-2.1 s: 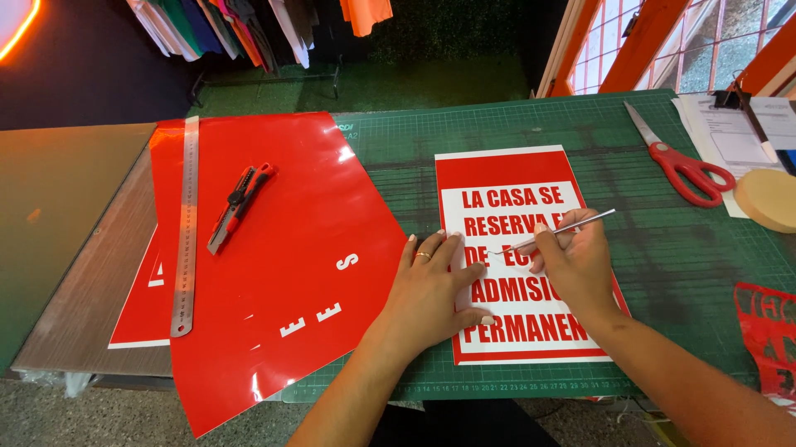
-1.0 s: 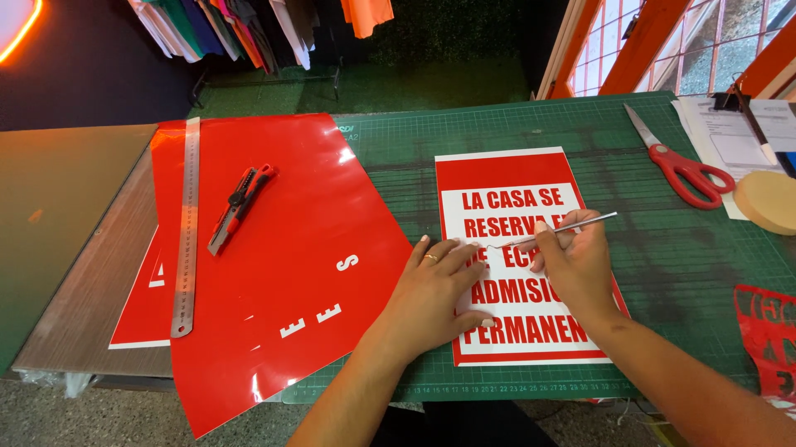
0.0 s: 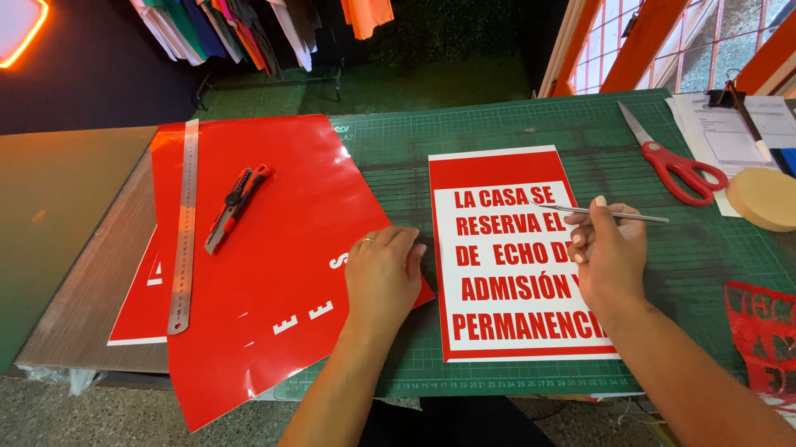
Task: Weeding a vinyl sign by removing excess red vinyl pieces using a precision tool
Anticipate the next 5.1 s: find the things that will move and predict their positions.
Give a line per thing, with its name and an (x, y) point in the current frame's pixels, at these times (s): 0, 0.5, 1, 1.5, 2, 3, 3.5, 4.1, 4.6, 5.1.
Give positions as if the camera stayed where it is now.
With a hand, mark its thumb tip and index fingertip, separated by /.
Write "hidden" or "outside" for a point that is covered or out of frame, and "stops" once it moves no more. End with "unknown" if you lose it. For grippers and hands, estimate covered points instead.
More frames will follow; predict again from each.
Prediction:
metal weeding pick: (599, 212) (609, 211) (610, 207) (618, 222) (604, 336) (539, 336) (536, 334) (540, 334) (390, 294) (347, 287)
left hand: (420, 252)/(415, 237) (482, 299)/(482, 268) (302, 397)/(310, 366) outside (377, 431)/(342, 371) (366, 427)/(329, 362) (385, 417)/(357, 351) (397, 403)/(376, 341) (339, 351)/(318, 336) (292, 315)/(279, 291)
right hand: (600, 200)/(605, 209) (608, 197)/(611, 207) (605, 192)/(598, 206) (594, 198)/(591, 214) (576, 304)/(593, 319) (512, 312)/(523, 302) (511, 315)/(518, 304) (516, 311)/(533, 317) (354, 295)/(363, 286) (325, 285)/(337, 284)

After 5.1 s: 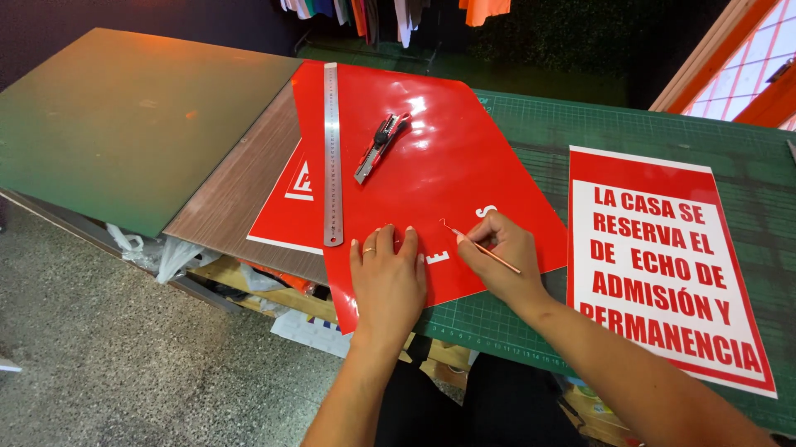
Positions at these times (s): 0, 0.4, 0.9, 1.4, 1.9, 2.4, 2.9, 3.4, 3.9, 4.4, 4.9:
left hand: (419, 259)/(410, 234) (421, 260)/(420, 234) (421, 261)/(419, 235) (421, 261)/(421, 230) (419, 263)/(427, 219) (414, 248)/(428, 222) (416, 243)/(424, 217) (415, 244)/(422, 222) (417, 242)/(423, 227) (419, 241)/(427, 233) (423, 236)/(428, 231)

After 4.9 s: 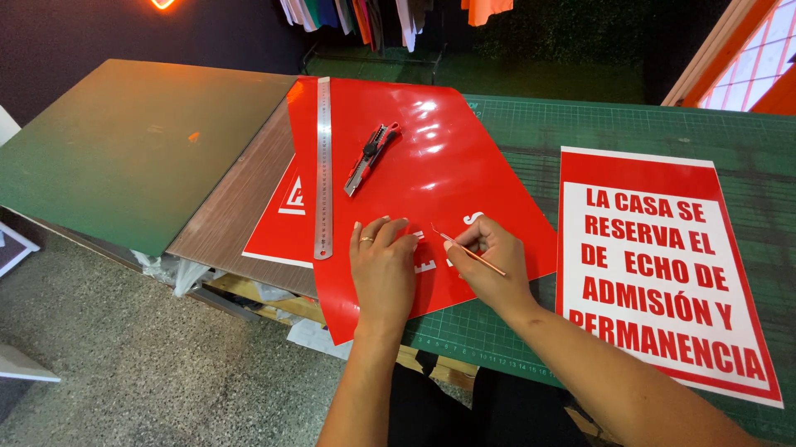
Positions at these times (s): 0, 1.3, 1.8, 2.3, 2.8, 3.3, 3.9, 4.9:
metal weeding pick: (469, 252) (491, 235) (533, 247) (644, 435) (679, 424) (722, 384) (736, 410) (685, 397)
small red vinyl letter R: (414, 237) (358, 247) (354, 335) (542, 378) (657, 384) (655, 346) (635, 345) (635, 362)
left hand: (413, 246)/(417, 241) (356, 275)/(352, 250) (344, 345)/(362, 329) (493, 396)/(515, 317) (596, 414)/(646, 349) (642, 351)/(632, 317) (603, 338)/(603, 338) (607, 358)/(619, 353)
right hand: (452, 243)/(456, 244) (468, 221)/(475, 222) (504, 228)/(514, 221) (584, 392)/(594, 400) (653, 393)/(648, 405) (654, 355)/(678, 358) (659, 368)/(702, 404) (630, 353)/(659, 394)

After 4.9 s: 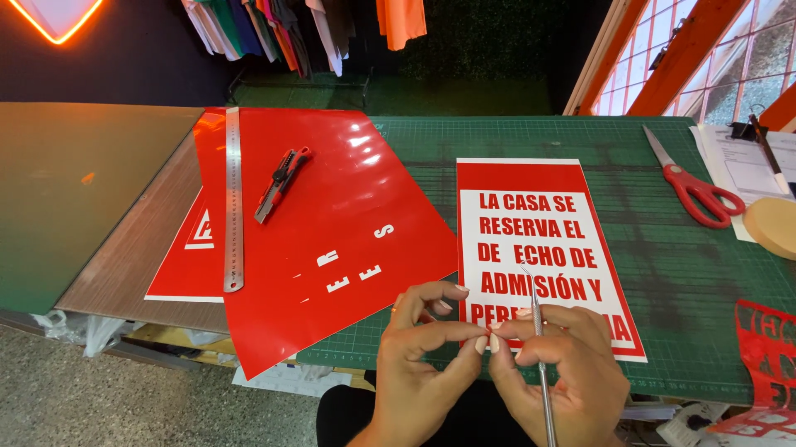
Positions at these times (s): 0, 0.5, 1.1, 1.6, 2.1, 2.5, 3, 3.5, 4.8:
metal weeding pick: (541, 360) (563, 352) (572, 353) (570, 355) (566, 360) (598, 356) (673, 394) outside outside
small red vinyl letter R: (489, 335) (492, 338) (497, 340) (494, 341) (496, 338) (498, 337) (497, 309) (490, 301) (493, 379)
left hand: (483, 338)/(489, 331) (485, 341)/(490, 338) (492, 345)/(496, 337) (489, 340)/(491, 338) (491, 340)/(494, 338) (491, 337)/(493, 332) (489, 310)/(496, 304) (483, 306)/(484, 294) (476, 369)/(490, 368)
right hand: (499, 330)/(522, 361) (506, 342)/(541, 351) (508, 338)/(549, 346) (507, 346)/(557, 356) (508, 343)/(555, 361) (533, 328)/(573, 341) (608, 357)/(653, 380) outside outside/(695, 436)

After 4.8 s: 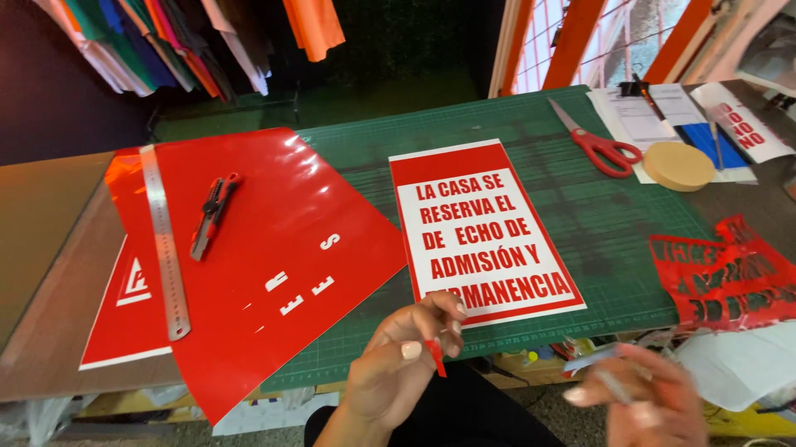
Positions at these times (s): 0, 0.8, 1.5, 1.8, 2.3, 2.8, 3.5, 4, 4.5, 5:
metal weeding pick: (617, 389) (557, 408) (540, 404) (518, 404) (546, 304) (518, 222) stops
small red vinyl letter R: (437, 356) (450, 373) (452, 357) (461, 356) (483, 271) (451, 233) stops
left hand: (419, 352)/(433, 348) (446, 376)/(446, 367) (458, 369)/(448, 352) (468, 368)/(458, 352) (450, 329)/(443, 286) (419, 253)/(415, 222) (432, 276)/(417, 231) stops
right hand: (643, 410)/(626, 361) (535, 400)/(502, 375) (528, 400)/(504, 377) (524, 412)/(500, 392) (539, 303)/(544, 297) (488, 219)/(491, 223) (489, 223)/(486, 227) stops

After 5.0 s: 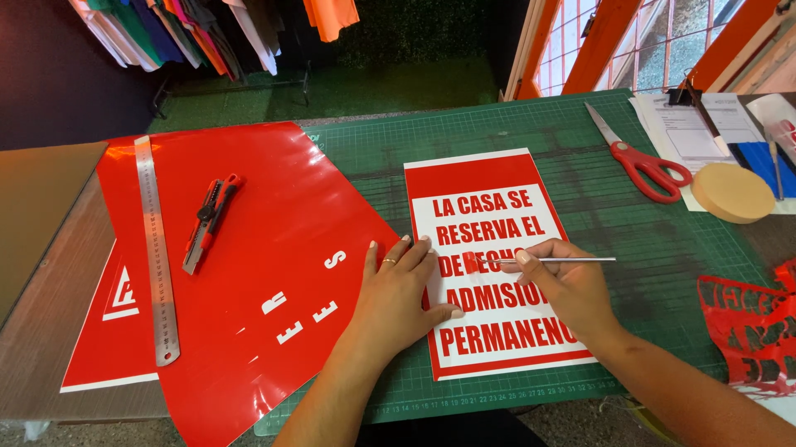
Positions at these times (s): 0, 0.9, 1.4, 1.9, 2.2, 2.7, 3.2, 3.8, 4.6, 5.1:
metal weeding pick: (549, 260) (548, 261) (544, 262) (545, 261) (545, 261) (543, 261) (543, 261) (561, 254) (531, 268) (536, 271)
left hand: (452, 312)/(435, 257) (452, 312)/(435, 257) (452, 313)/(435, 257) (452, 312)/(436, 258) (453, 313)/(436, 258) (454, 313)/(441, 256) (475, 323)/(464, 269) (472, 327)/(435, 242) (442, 290)/(450, 250) (444, 286)/(454, 266)
right hand: (518, 255)/(513, 259) (519, 258)/(514, 258) (514, 259)/(511, 259) (517, 257)/(514, 258) (517, 258)/(514, 259) (514, 256)/(511, 256) (512, 256)/(511, 258) (532, 243)/(526, 242) (500, 266)/(513, 263) (501, 271)/(510, 268)

